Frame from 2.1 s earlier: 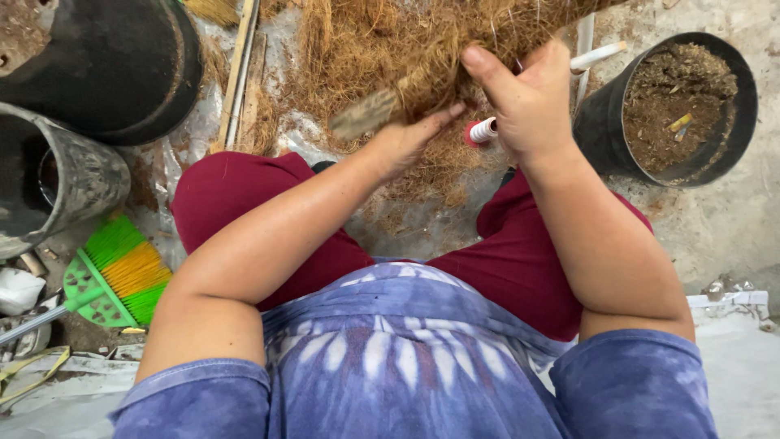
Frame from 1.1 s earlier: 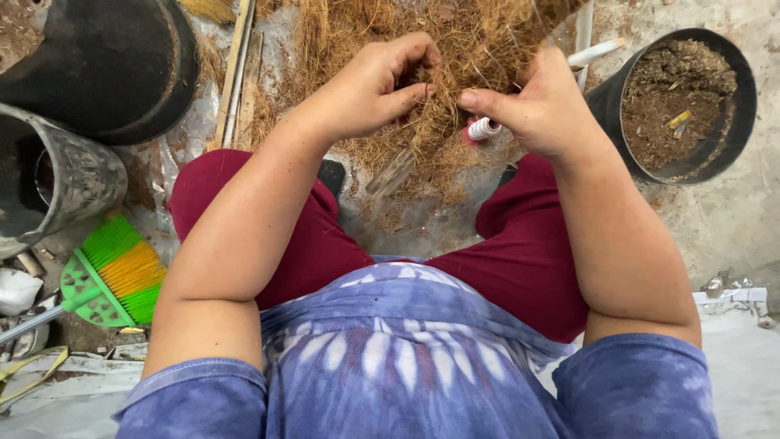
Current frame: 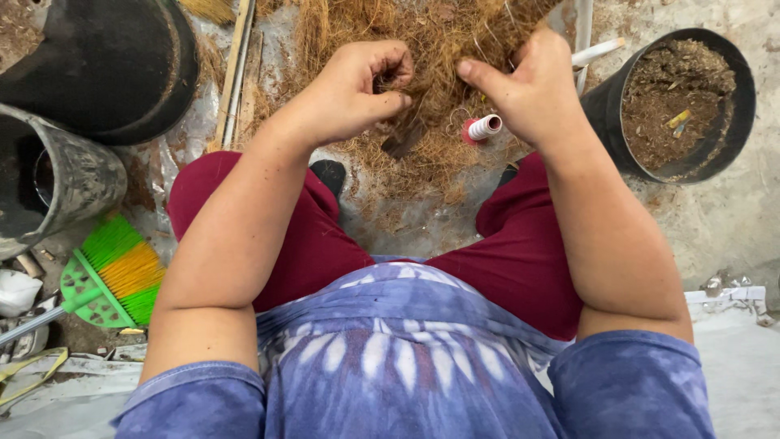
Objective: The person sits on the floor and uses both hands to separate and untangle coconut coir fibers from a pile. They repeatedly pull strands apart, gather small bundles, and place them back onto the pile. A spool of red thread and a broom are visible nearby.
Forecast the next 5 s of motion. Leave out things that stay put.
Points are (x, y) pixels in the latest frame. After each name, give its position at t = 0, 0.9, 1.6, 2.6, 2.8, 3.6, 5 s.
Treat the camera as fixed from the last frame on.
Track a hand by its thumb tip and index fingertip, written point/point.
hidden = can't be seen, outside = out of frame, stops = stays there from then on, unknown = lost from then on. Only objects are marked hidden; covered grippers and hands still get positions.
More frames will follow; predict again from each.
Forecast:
wooden stick wrapped in coir fiber: (458, 63) (465, 33) (447, 66) (425, 57) (424, 54) (457, 67) (452, 64)
left hand: (405, 102)/(392, 92) (445, 85)/(433, 53) (441, 124)/(453, 98) (440, 77)/(434, 77) (440, 77)/(431, 71) (439, 96)/(459, 114) (433, 114)/(434, 131)
right hand: (467, 70)/(479, 54) (455, 45)/(456, 38) (435, 85)/(445, 86) (452, 81)/(475, 85) (460, 65)/(494, 83) (455, 79)/(456, 45) (450, 99)/(458, 73)

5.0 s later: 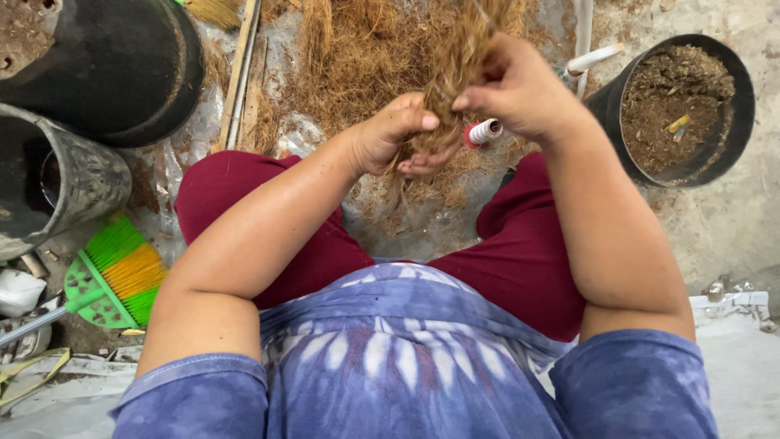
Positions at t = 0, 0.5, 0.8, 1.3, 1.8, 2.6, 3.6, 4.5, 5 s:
wooden stick wrapped in coir fiber: (453, 71) (465, 66) (466, 68) (465, 69) (471, 61) (464, 62) (477, 66) (466, 56) (463, 55)
left hand: (434, 120)/(435, 136) (429, 75)/(458, 84) (434, 90)/(439, 74) (449, 112)/(431, 98) (431, 76)/(413, 64) (432, 76)/(429, 66) (425, 83)/(418, 58) (383, 33)/outside (448, 92)/(457, 67)
right hand: (451, 105)/(458, 80) (462, 80)/(463, 38) (465, 70)/(469, 16) (457, 71)/(470, 43) (465, 58)/(477, 6) (467, 59)/(475, 6) (488, 55)/outside (455, 60)/(466, 16) (460, 46)/outside

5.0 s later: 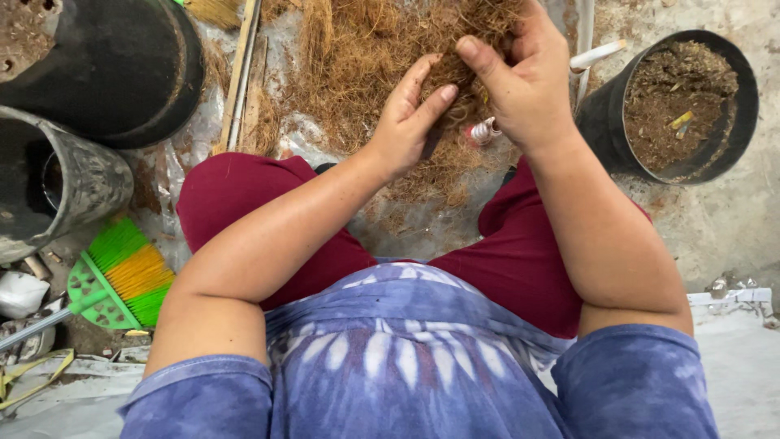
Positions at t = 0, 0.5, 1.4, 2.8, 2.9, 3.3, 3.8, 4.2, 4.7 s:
wooden stick wrapped in coir fiber: (466, 55) (418, 35) (448, 61) (450, 58) (460, 61) (464, 60) (473, 57) (481, 46) (458, 44)
white string: hidden (438, 38) (460, 72) (450, 75) hidden hidden hidden hidden hidden
left hand: (450, 92)/(459, 67) (416, 58)/(427, 42) (429, 70)/(444, 111) (447, 103)/(444, 119) (446, 123)/(439, 137) (427, 96)/(470, 84) (422, 70)/(423, 74) (438, 67)/(435, 54) (457, 107)/(454, 68)
right hand: (463, 47)/outside (463, 73)/(502, 89) (462, 67)/(486, 71) (457, 78)/(476, 71) (450, 97)/(448, 58) (452, 79)/(462, 57) (465, 56)/(475, 21) (468, 58)/(484, 31) (442, 60)/(460, 34)

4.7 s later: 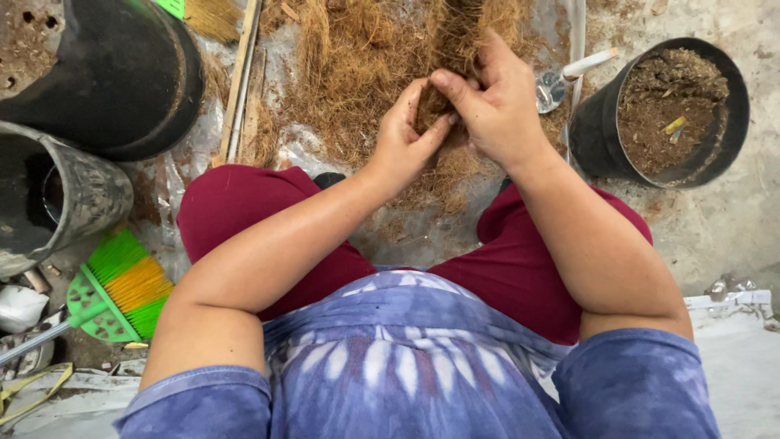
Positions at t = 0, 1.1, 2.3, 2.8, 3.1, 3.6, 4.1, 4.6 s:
wooden stick wrapped in coir fiber: (451, 59) (438, 71) (439, 73) (459, 62) (450, 66) (447, 70) (441, 68) (436, 66)
white string: hidden (420, 121) hidden hidden (436, 86) (439, 93) (451, 100) (447, 96)
left hand: (451, 119)/(448, 81) (445, 154)/(450, 150) (427, 144)/(426, 167) (432, 92)/(446, 99) (431, 99)/(442, 104) (434, 111)/(444, 108) (430, 104)/(441, 85) (424, 96)/(434, 92)
right hand: (434, 75)/(452, 49) (429, 125)/(430, 84) (434, 130)/(425, 88) (440, 77)/(478, 65) (450, 102)/(491, 106) (450, 109)/(481, 103) (467, 137)/(479, 130) (487, 108)/(481, 108)

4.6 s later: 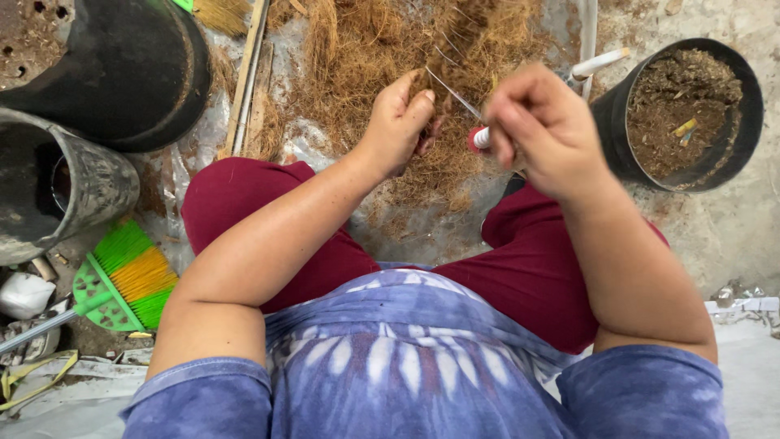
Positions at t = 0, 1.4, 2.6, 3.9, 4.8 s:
wooden stick wrapped in coir fiber: (444, 63) (479, 87) (501, 83) (487, 72) (453, 62)
white string: (455, 94) hidden (461, 113) (464, 90) (472, 88)
left hand: (431, 94)/(441, 90) (436, 90)/(466, 110) (430, 107)/(425, 99) (457, 128)/(449, 77) (432, 112)/(431, 73)
right hand: (494, 106)/(488, 107) (476, 112)/(470, 88) (473, 132)/(457, 101) (468, 105)/(470, 74) (514, 96)/(519, 85)

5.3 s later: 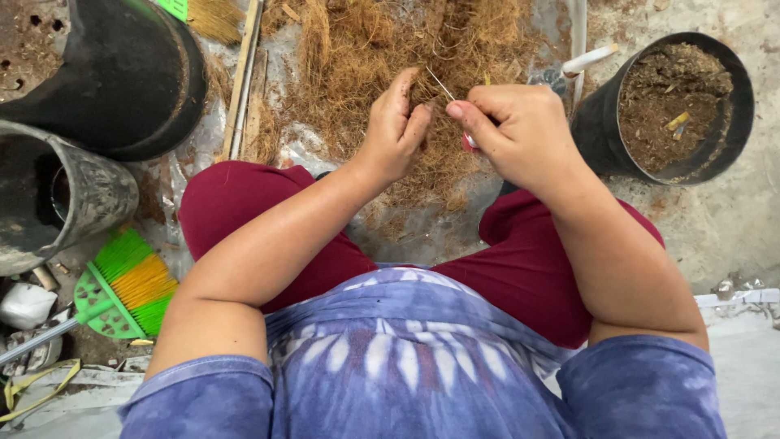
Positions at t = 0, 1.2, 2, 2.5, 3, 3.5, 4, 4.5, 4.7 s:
wooden stick wrapped in coir fiber: (441, 59) (464, 71) (445, 66) (454, 74) (435, 59) (425, 58) (427, 61) (426, 68) (430, 73)
white string: (441, 84) (454, 105) (435, 84) (434, 84) (433, 83) (429, 93) (428, 75) hidden hidden
left hand: (426, 105)/(430, 76) (442, 107)/(452, 103) (426, 98)/(435, 118) (416, 85)/(451, 118) (406, 78)/(428, 80) (397, 70)/(417, 82) (399, 72)/(420, 85) (399, 61)/(427, 96) (410, 70)/(422, 126)
right hand: (453, 109)/(471, 131) (453, 86)/(461, 65) (451, 104)/(464, 122) (440, 110)/(444, 77) (464, 81)/(471, 62) (455, 138)/(462, 133) (453, 97)/(468, 83) (442, 88)/(454, 91) (437, 109)/(425, 65)

